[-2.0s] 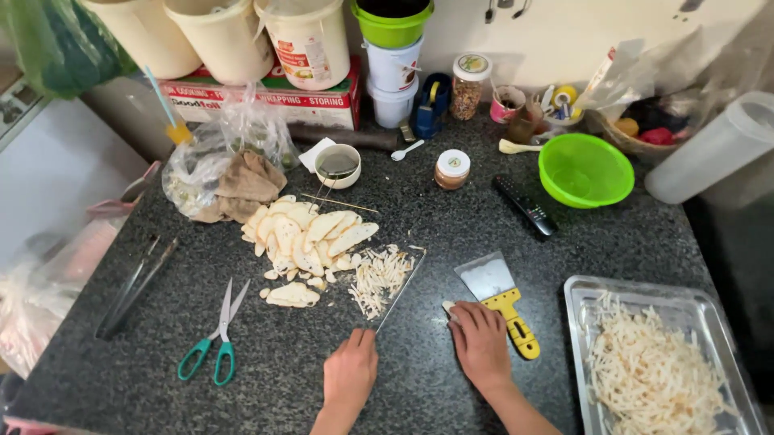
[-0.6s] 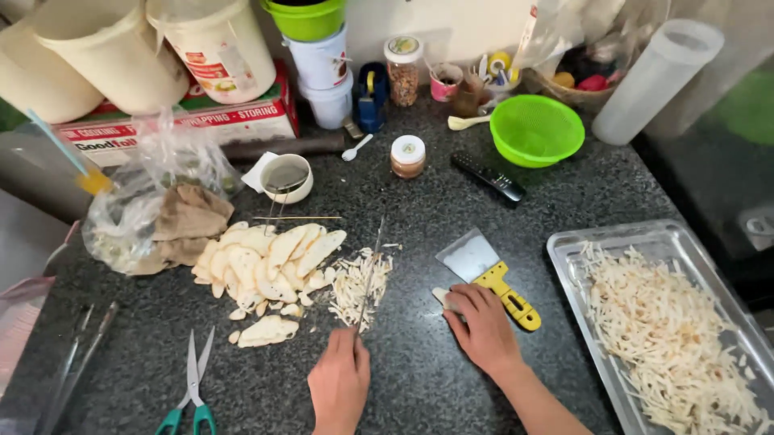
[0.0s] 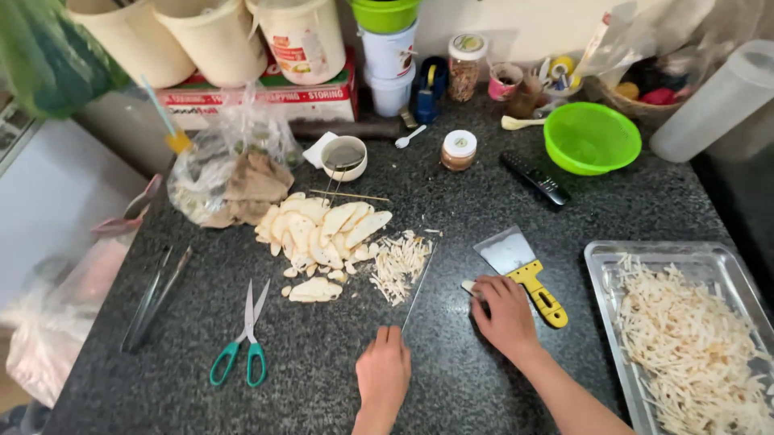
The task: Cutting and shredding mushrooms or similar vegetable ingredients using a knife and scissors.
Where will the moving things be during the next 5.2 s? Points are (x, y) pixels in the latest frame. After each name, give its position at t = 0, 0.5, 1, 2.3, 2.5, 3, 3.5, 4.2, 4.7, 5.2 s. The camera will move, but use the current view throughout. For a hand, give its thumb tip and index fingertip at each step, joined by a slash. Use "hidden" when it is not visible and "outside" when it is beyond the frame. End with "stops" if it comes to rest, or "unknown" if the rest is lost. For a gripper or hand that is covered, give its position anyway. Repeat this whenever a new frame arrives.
long knife with dark handle: (409, 314) (431, 315) (435, 315) (431, 322) (426, 337) (416, 331) (403, 335) (369, 354) (413, 358) (417, 373)
small white mushroom slice: (470, 288) (456, 271) (457, 272) (453, 268) (452, 267) (454, 267) (466, 272) stops
left hand: (398, 347)/(395, 342) (427, 346)/(423, 337) (429, 344)/(426, 339) (424, 358)/(421, 346) (415, 375)/(416, 359) (410, 375)/(409, 363) (399, 373)/(395, 367) (361, 395)/(360, 384) (393, 386)/(392, 376) (377, 394)/(371, 367)
right hand: (474, 302)/(476, 292) (463, 280)/(462, 273) (457, 275)/(459, 269) (456, 275)/(455, 268) (456, 273)/(454, 267) (456, 274)/(455, 266) (461, 297)/(459, 283) (417, 298)/(410, 273) (452, 281)/(456, 285) (391, 328)/(379, 316)

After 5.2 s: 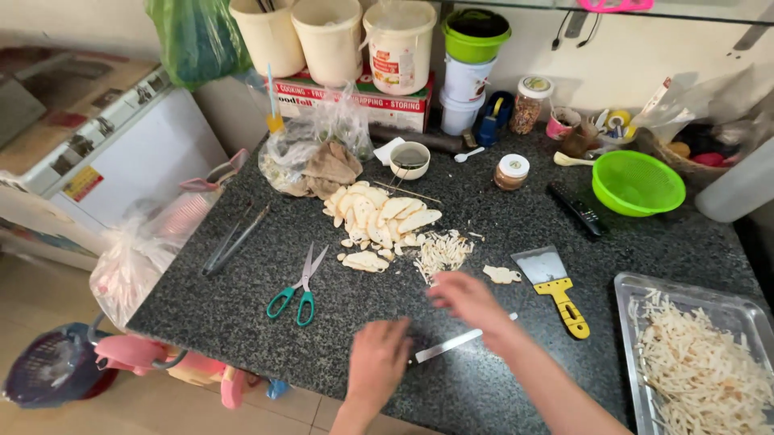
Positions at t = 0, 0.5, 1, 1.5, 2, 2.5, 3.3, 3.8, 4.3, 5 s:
green-handled scissors: (301, 284) (301, 284) (301, 284) (301, 284) (301, 284) (290, 289) (293, 305) (396, 274) (441, 272) (438, 277)
small white mushroom slice: (501, 274) (501, 274) (501, 274) (501, 274) (501, 274) (484, 275) (490, 247) (482, 239) (477, 247) (473, 253)
left hand: (404, 346)/(404, 322) (406, 354)/(402, 322) (399, 352)/(401, 319) (517, 323)/(506, 268) (304, 287)/(296, 269) (278, 325)/(274, 297) (290, 323)/(283, 305) (415, 289)/(391, 275) (442, 285)/(440, 273) (438, 290)/(437, 284)

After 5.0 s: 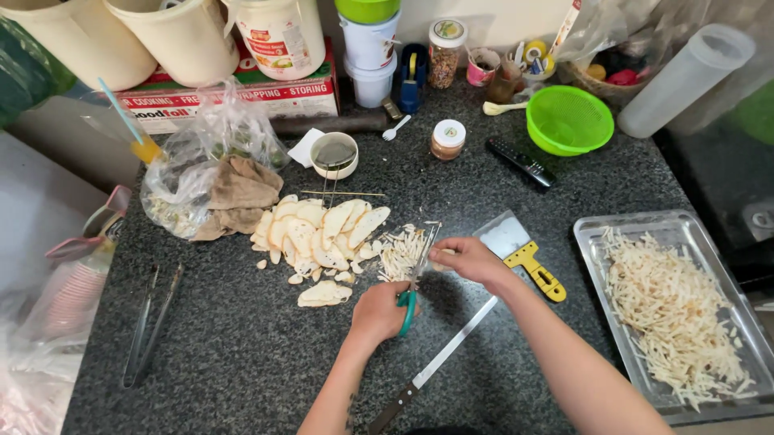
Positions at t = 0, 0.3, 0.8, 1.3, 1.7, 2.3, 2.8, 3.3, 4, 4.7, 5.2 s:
green-handled scissors: (412, 285) (410, 290) (409, 290) (413, 290) (413, 293) (414, 286) (416, 284) (417, 264) (420, 258) (415, 251) (416, 251)
small white mushroom slice: (443, 254) (439, 260) (440, 254) (441, 258) (443, 259) (444, 254) (446, 254) (450, 225) (453, 223) (448, 213) (448, 213)
left hand: (419, 306)/(414, 294) (416, 313)/(411, 302) (420, 313)/(409, 291) (420, 315)/(413, 307) (420, 318)/(414, 311) (425, 310)/(415, 286) (423, 308)/(419, 302) (427, 286)/(416, 264) (430, 281)/(424, 268) (420, 279)/(414, 253) (419, 280)/(415, 270)
right hand: (430, 252)/(430, 253) (427, 259)/(427, 258) (429, 255)/(430, 252) (429, 258)/(429, 256) (430, 257)/(431, 255) (430, 253)/(430, 251) (433, 253)/(433, 251) (439, 225)/(440, 224) (437, 222)/(437, 221) (440, 215)/(435, 218) (439, 215)/(434, 217)

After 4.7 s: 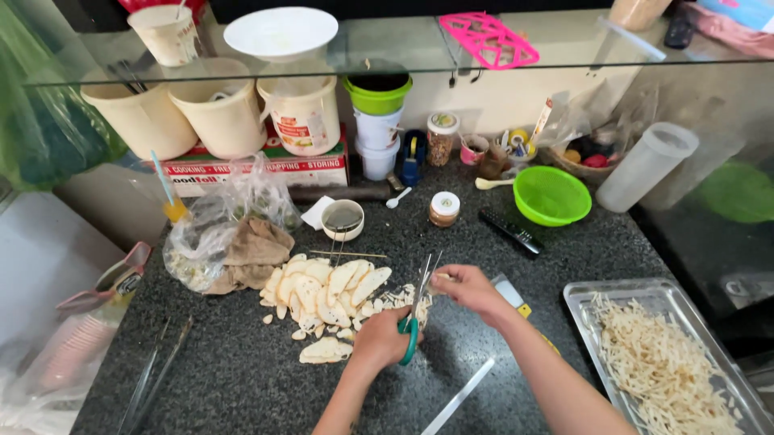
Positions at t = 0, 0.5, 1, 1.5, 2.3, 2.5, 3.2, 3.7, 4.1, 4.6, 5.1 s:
small white mushroom slice: (443, 278) (442, 276) (443, 276) (449, 263) (446, 271) (446, 275) stops
left hand: (417, 340)/(412, 316) (416, 340)/(412, 332) (416, 338)/(416, 326) (417, 336)/(410, 304) (417, 337)/(417, 327) (417, 340)/(417, 327) (429, 342)/(420, 316) (427, 341)/(425, 326) (426, 340)/(416, 320) (431, 340)/(422, 318) (429, 342)/(425, 330)
right hand: (435, 281)/(431, 283) (435, 280)/(430, 282) (437, 279)/(435, 279) (443, 266)/(439, 268) (438, 276)/(434, 277) (438, 279)/(435, 282) (437, 279)/(437, 278) (438, 282)/(440, 284) (443, 278)/(445, 277) (440, 280)/(440, 279) (439, 282)/(440, 284)

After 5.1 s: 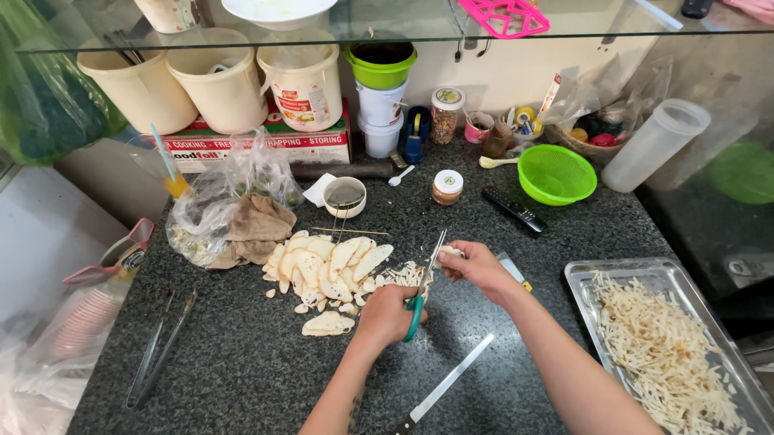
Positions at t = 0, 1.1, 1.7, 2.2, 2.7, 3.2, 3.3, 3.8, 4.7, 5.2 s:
green-handled scissors: (420, 292) (416, 292) (413, 302) (415, 309) (411, 302) (413, 288) (414, 286) (409, 293) (412, 285) (414, 287)
small white mushroom slice: (450, 251) (448, 247) (444, 259) (447, 255) (483, 206) (487, 207) (487, 213) (472, 222) (451, 237) (447, 240)
left hand: (428, 313)/(424, 302) (426, 313)/(420, 296) (417, 327)/(416, 309) (420, 333)/(415, 325) (415, 324)/(404, 313) (418, 309)/(410, 306) (419, 308)/(412, 305) (413, 314)/(407, 299) (416, 309)/(408, 280) (418, 312)/(414, 287)
right hand: (439, 255)/(440, 258) (437, 252)/(438, 254) (436, 266)/(435, 270) (442, 260)/(440, 264) (477, 214)/(472, 214) (486, 209)/(479, 209) (485, 215)/(478, 214) (471, 224)/(465, 223) (449, 239)/(445, 238) (440, 247)/(436, 247)

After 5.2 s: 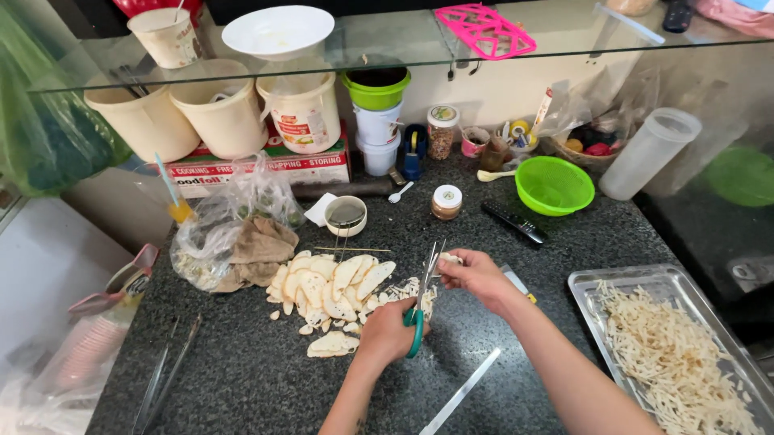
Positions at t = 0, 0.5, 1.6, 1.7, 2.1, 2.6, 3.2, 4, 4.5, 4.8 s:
left hand: (423, 332)/(418, 307) (419, 336)/(417, 325) (435, 335)/(423, 313) (436, 334)/(422, 312) (435, 337)/(429, 318) (432, 333)/(429, 318) (435, 333)/(429, 320) (435, 332)/(422, 305) (436, 334)/(432, 314) (437, 334)/(432, 319)

